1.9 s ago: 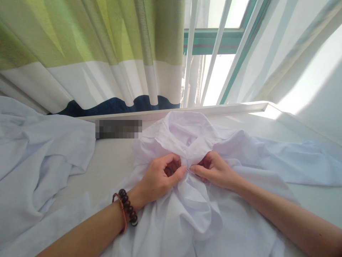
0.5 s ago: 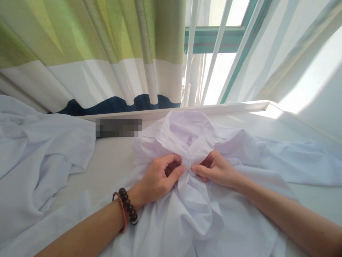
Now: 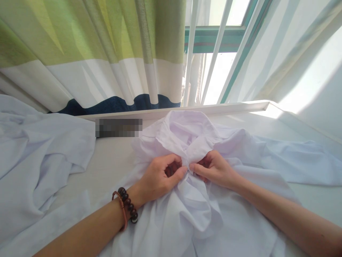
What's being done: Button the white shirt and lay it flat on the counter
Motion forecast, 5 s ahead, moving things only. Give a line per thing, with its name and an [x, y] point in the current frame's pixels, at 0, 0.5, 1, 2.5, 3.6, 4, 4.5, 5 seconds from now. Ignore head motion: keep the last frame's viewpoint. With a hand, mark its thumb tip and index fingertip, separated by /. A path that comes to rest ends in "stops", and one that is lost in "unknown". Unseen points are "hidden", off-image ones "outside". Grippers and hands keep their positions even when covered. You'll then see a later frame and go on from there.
right hand: [189, 169]/[204, 177] [198, 167]/[202, 180] [191, 169]/[195, 174] [191, 172]/[198, 176] [191, 172]/[197, 177] [192, 172]/[198, 177] [190, 172]/[192, 175] [191, 171]/[193, 176]

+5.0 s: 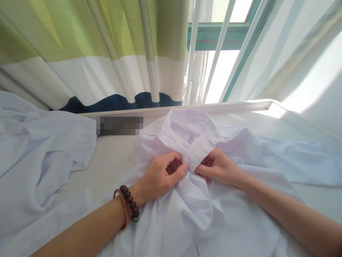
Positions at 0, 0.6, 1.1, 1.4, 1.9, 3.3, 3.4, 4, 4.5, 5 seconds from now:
left hand: [188, 166]/[182, 171] [187, 166]/[181, 170] [186, 166]/[181, 170] [186, 167]/[180, 172] [184, 164]/[184, 164] [178, 164]/[182, 169] [179, 164]/[182, 169] [180, 165]/[180, 171] [178, 162]/[180, 167] [179, 166]/[177, 171]
right hand: [192, 170]/[194, 174] [192, 170]/[199, 176] [190, 169]/[194, 173] [191, 170]/[195, 175] [191, 167]/[198, 174] [185, 165]/[189, 168] [185, 165]/[189, 167] [185, 166]/[190, 170] [182, 166]/[189, 170] [183, 167]/[195, 176]

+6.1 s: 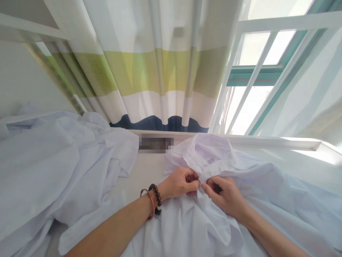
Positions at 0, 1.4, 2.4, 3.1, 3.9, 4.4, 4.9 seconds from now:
white collared shirt: [209, 213] [220, 222] [219, 221] [230, 214] [222, 206] [223, 205] [218, 211]
left hand: [199, 187]/[199, 188] [208, 191]/[203, 193] [209, 192]/[204, 193] [181, 155]/[182, 163] [201, 150]/[196, 138] [170, 157]/[171, 151] [191, 162]/[197, 142]
right hand: [202, 185]/[212, 196] [212, 192]/[216, 200] [214, 198]/[216, 199] [260, 149]/[270, 155] [231, 150]/[231, 140] [256, 151]/[238, 146] [227, 157]/[228, 155]

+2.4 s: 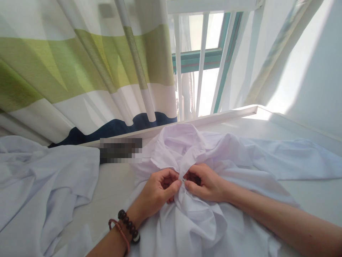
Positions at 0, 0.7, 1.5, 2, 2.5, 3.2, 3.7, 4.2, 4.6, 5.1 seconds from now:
white collared shirt: [196, 207] [202, 197] [199, 188] [194, 191] [194, 197] [193, 205] [193, 211] [193, 216] [195, 213] [195, 209]
left hand: [182, 183]/[178, 186] [147, 156]/[150, 164] [168, 143]/[162, 132] [133, 162]/[136, 154] [161, 158]/[163, 136] [167, 160]/[163, 154] [170, 164]/[163, 162] [167, 174]/[171, 158] [171, 160]/[172, 152] [166, 171]/[167, 155]
right hand: [187, 186]/[189, 187] [214, 125]/[222, 128] [195, 134]/[195, 124] [208, 128]/[196, 128] [188, 142]/[193, 139] [181, 147]/[181, 153] [186, 166]/[193, 162] [190, 155]/[182, 152] [190, 149]/[184, 147] [197, 156]/[188, 148]

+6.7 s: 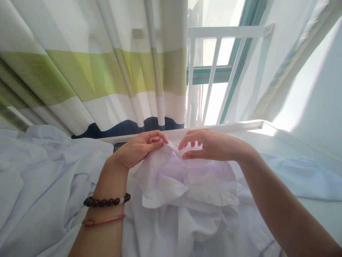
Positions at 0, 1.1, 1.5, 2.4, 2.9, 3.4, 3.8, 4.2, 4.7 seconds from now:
left hand: [168, 143]/[167, 144] [165, 150]/[166, 151] [175, 144]/[175, 145] [173, 152]/[166, 154] [165, 155]/[162, 147] [166, 148]/[165, 150] [153, 156]/[148, 154] [179, 156]/[175, 148] [182, 161]/[175, 158]
right hand: [182, 160]/[179, 153] [193, 139]/[207, 147] [186, 147]/[183, 142] [180, 152]/[178, 146] [184, 140]/[184, 145] [187, 162]/[183, 148] [198, 152]/[200, 150] [188, 141]/[195, 149] [189, 145]/[188, 141]

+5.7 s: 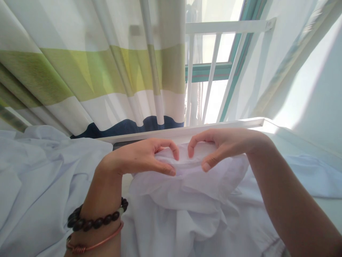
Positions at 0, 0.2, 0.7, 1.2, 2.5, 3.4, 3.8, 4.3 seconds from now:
left hand: [178, 173]/[176, 162] [177, 167]/[174, 162] [169, 159]/[166, 159] [181, 157]/[175, 150] [156, 147]/[160, 144] [156, 152]/[157, 155] [166, 149]/[166, 152] [163, 145]/[164, 140]
right hand: [201, 170]/[191, 159] [203, 180]/[190, 159] [200, 155]/[201, 155] [196, 141]/[193, 141] [201, 129]/[202, 135] [187, 139]/[209, 142] [189, 146]/[201, 148] [194, 144]/[203, 148]

